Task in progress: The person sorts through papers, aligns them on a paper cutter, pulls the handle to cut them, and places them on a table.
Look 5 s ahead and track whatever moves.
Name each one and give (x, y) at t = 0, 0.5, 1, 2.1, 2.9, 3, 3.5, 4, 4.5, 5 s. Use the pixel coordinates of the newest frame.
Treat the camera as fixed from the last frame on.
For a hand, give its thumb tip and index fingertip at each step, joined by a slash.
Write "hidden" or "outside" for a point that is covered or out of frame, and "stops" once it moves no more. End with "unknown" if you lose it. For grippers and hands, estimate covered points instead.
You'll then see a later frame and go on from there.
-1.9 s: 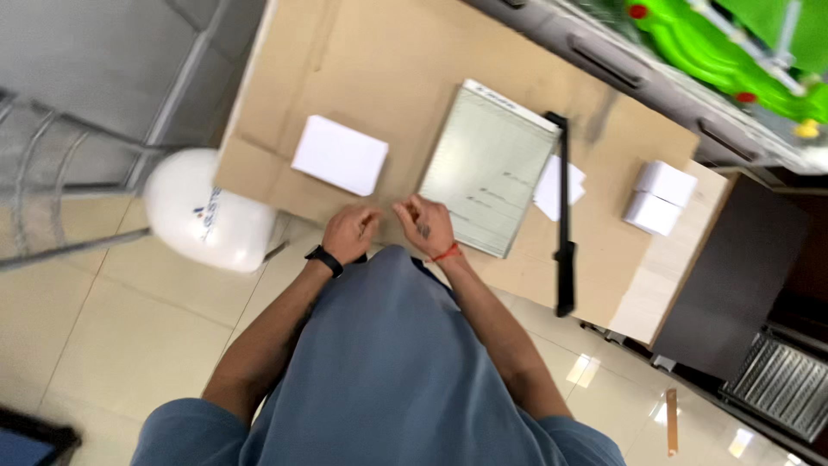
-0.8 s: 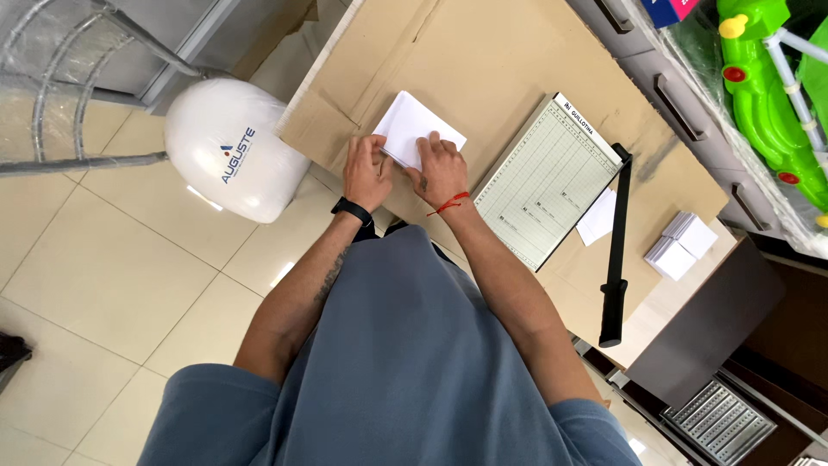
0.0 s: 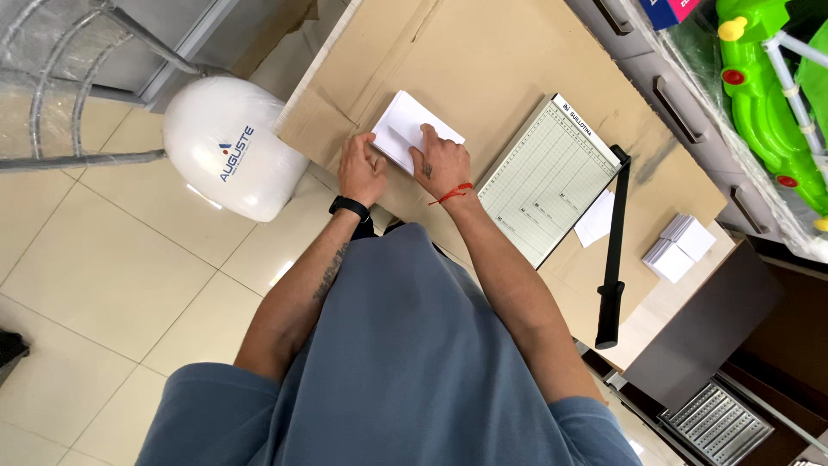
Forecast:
white paper sheets: (419, 131) (420, 132) (420, 133) (419, 134) (419, 134) (419, 135) (418, 133) (425, 135) (450, 145) (536, 209)
left hand: (379, 158)/(373, 137) (386, 148)/(381, 134) (386, 153)/(378, 132) (390, 152)/(379, 130) (388, 149)/(382, 132) (390, 149)/(382, 131) (372, 136)/(372, 125) (386, 136)/(383, 134) (402, 139)/(403, 133) (491, 202)/(489, 196)
right hand: (413, 152)/(424, 129) (406, 171)/(422, 129) (406, 170)/(422, 130) (407, 169)/(422, 130) (408, 169)/(423, 130) (408, 169)/(423, 130) (409, 168)/(424, 130) (413, 164)/(426, 134) (467, 180)/(469, 181) (537, 237)/(533, 237)

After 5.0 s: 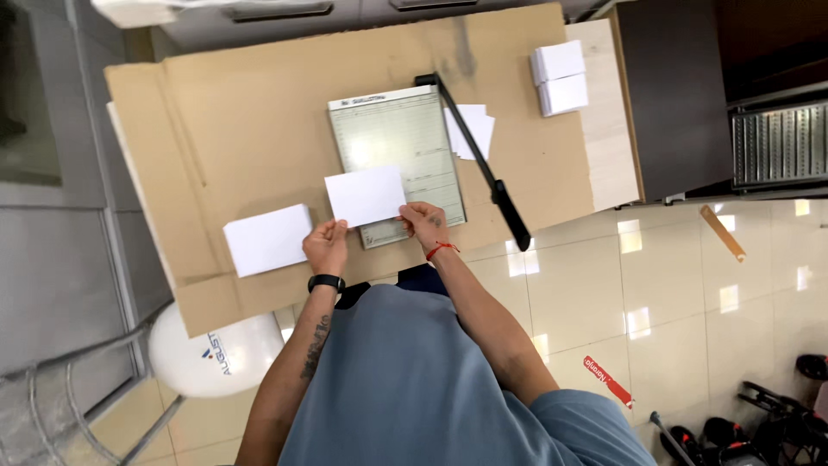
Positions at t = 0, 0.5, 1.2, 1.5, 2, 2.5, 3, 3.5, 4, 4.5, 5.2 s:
black paper cutter blade arm: (481, 162) (481, 162) (481, 162) (481, 162) (481, 162) (481, 162) (460, 159) (491, 135) (486, 153) stops
white paper sheets: (366, 195) (463, 151) (454, 114) (453, 112) (450, 110) (451, 109) (449, 110) (444, 113) (449, 112) (447, 124) (472, 179)
left hand: (344, 220)/(341, 216) (408, 195)/(399, 184) (438, 131)/(437, 117) (445, 131)/(442, 114) (446, 129)/(443, 113) (447, 129)/(444, 112) (449, 129)/(445, 110) (450, 131)/(447, 112) (456, 129)/(450, 110) (457, 141)/(452, 121) (479, 204)/(482, 172)
right hand: (398, 208)/(399, 209) (490, 165)/(489, 166) (478, 128)/(478, 129) (478, 125)/(478, 127) (480, 125)/(481, 128) (523, 159)/(502, 189) (473, 240)/(468, 236) (509, 241)/(507, 223) (481, 205)/(494, 213) (486, 192)/(485, 197) (486, 184)/(485, 189)

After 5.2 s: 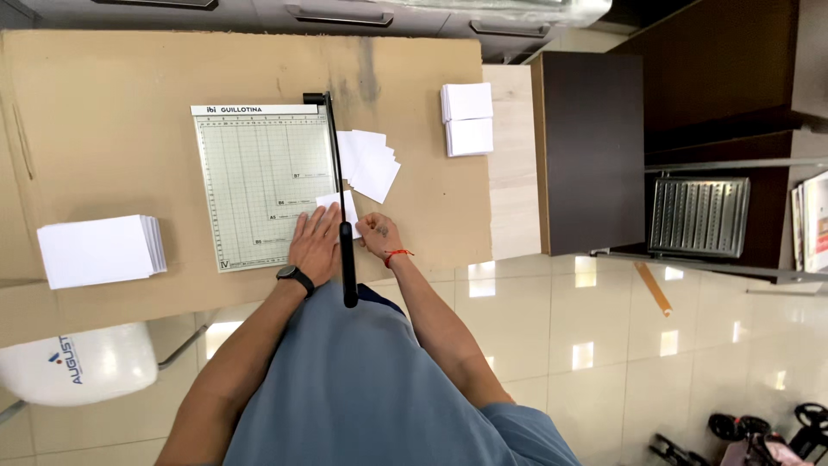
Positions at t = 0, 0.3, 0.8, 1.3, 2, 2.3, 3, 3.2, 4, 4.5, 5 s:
white paper sheets: (338, 215) (370, 163) (369, 161) hidden hidden hidden hidden hidden hidden hidden hidden
left hand: (340, 243)/(344, 209) (337, 252)/(331, 220) (322, 264)/(320, 239) (216, 288)/(224, 273) (45, 311)/(3, 285) (48, 308)/(5, 283) (43, 301)/(8, 283) (44, 295)/(19, 286) (45, 300)/(12, 282) (55, 294)/(22, 279) (55, 292)/(21, 279)
right hand: (358, 221)/(359, 226) (387, 179)/(384, 182) (369, 225)/(370, 231) (217, 271)/(225, 275) (71, 282)/(53, 259) (92, 278)/(64, 253) (81, 282)/(59, 250) (79, 283)/(58, 250) (48, 263)/(55, 240) (36, 268)/(49, 246) (43, 271)/(51, 243)

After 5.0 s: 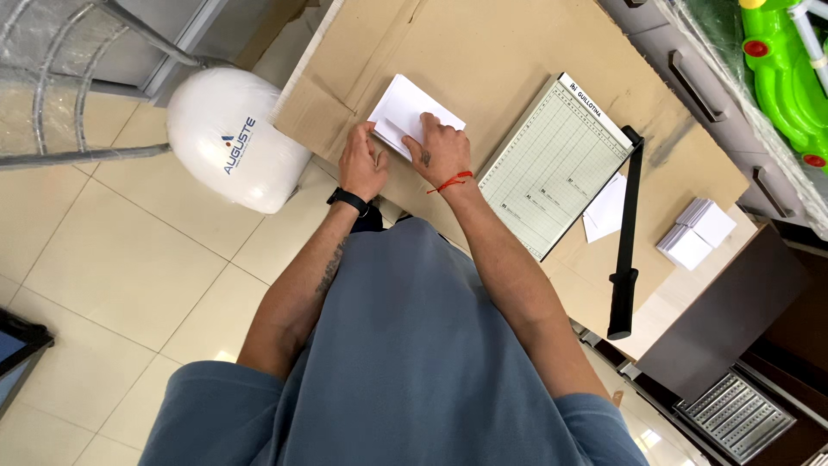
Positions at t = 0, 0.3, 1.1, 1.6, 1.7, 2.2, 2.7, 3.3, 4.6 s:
white paper sheets: (420, 115) (423, 115) (421, 115) (421, 116) (421, 116) (421, 116) (420, 115) (416, 126) (522, 210)
left hand: (382, 152)/(374, 126) (394, 162)/(397, 130) (379, 155)/(370, 122) (380, 152)/(371, 122) (380, 151)/(371, 123) (380, 150)/(371, 124) (377, 138)/(383, 133) (382, 123)/(386, 123) (521, 190)/(514, 192)
right hand: (405, 140)/(423, 122) (403, 149)/(421, 120) (407, 139)/(422, 118) (405, 142)/(423, 120) (404, 143)/(422, 120) (404, 142)/(423, 120) (405, 149)/(420, 119) (437, 144)/(440, 124) (557, 235)/(557, 227)

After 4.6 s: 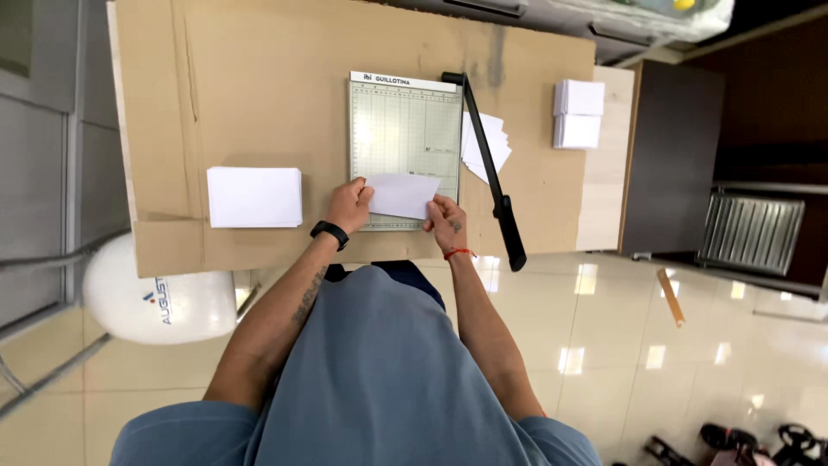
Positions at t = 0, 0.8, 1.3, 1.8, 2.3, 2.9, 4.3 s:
black paper cutter blade arm: (492, 173) (492, 173) (492, 173) (492, 173) (492, 173) (492, 173) (501, 147)
white paper sheets: (401, 195) (450, 224) (471, 151) (472, 129) (471, 121) stops
left hand: (370, 185)/(370, 190) (437, 201)/(436, 200) (411, 164)/(414, 151) (455, 139)/(459, 124) (449, 139)/(454, 118) (452, 139)/(455, 118) (456, 136)/(458, 118)
right hand: (431, 201)/(427, 194) (458, 205)/(461, 200) (492, 158)/(494, 160) (482, 148)/(483, 154) (484, 139)/(488, 154) (481, 143)/(481, 149) (496, 223)/(484, 235)

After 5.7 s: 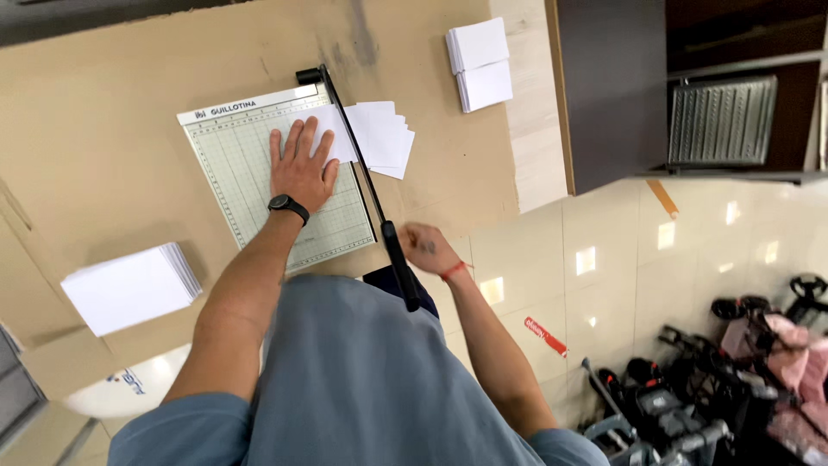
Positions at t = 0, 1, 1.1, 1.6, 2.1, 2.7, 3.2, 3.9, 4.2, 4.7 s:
white paper sheets: (330, 136) (385, 134) hidden hidden hidden hidden hidden hidden hidden hidden
pile of small cut white papers: (384, 138) (391, 149) (389, 149) (413, 176) (446, 172) (522, 214) (530, 201) (467, 182) (450, 180) (443, 164)
left hand: (340, 156)/(332, 129) (436, 224)/(428, 211) (441, 227)/(434, 215) (434, 221)/(425, 209) (431, 180)/(415, 163) (503, 222)/(503, 206) (515, 205)/(498, 185) (452, 191)/(450, 188) (427, 187)/(432, 183) (426, 175)/(431, 155)
right hand: (401, 247)/(404, 246) (391, 140)/(394, 132) (375, 129)/(370, 117) (397, 155)/(400, 138) (473, 235)/(474, 241) (514, 212)/(509, 213) (527, 202)/(526, 201) (468, 175)/(471, 164) (450, 179)/(449, 167) (444, 167)/(439, 157)

